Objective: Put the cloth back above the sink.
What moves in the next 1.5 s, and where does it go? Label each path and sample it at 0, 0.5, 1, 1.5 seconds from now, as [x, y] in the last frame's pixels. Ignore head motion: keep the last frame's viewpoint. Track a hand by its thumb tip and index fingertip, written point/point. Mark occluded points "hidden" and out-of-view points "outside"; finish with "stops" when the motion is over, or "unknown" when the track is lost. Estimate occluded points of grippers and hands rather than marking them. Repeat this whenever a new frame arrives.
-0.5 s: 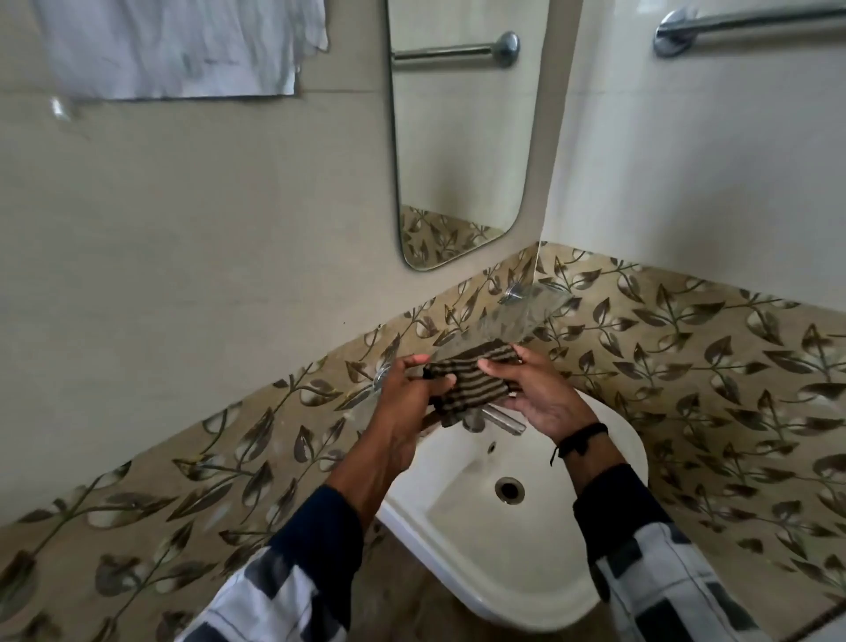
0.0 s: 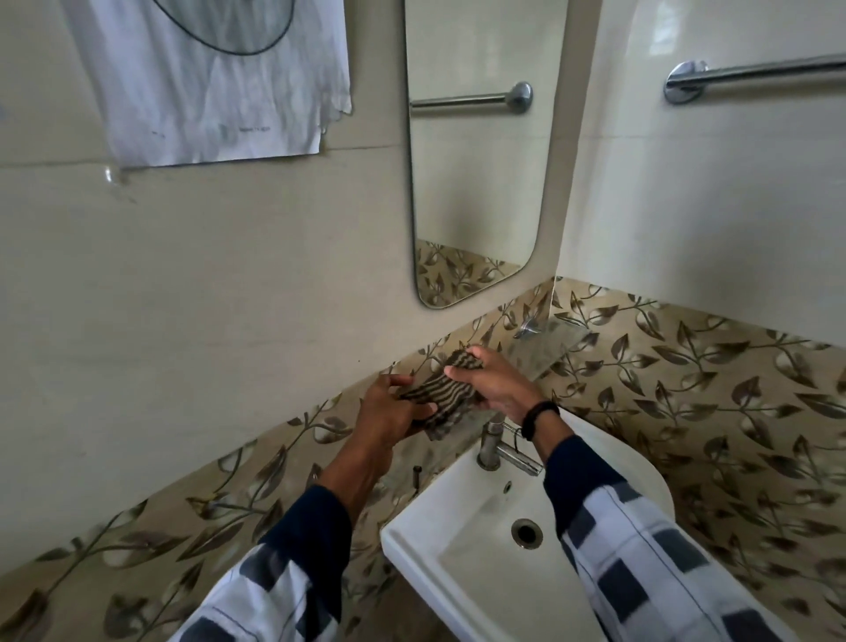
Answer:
brown striped cloth: [442, 392] [431, 427] [435, 426] [425, 430]
left hand: [439, 410]/[416, 382] [421, 448]/[414, 423] [422, 442]/[412, 423] [408, 446]/[401, 408]
right hand: [446, 369]/[453, 362] [438, 396]/[453, 396] [442, 401]/[456, 400] [441, 388]/[443, 392]

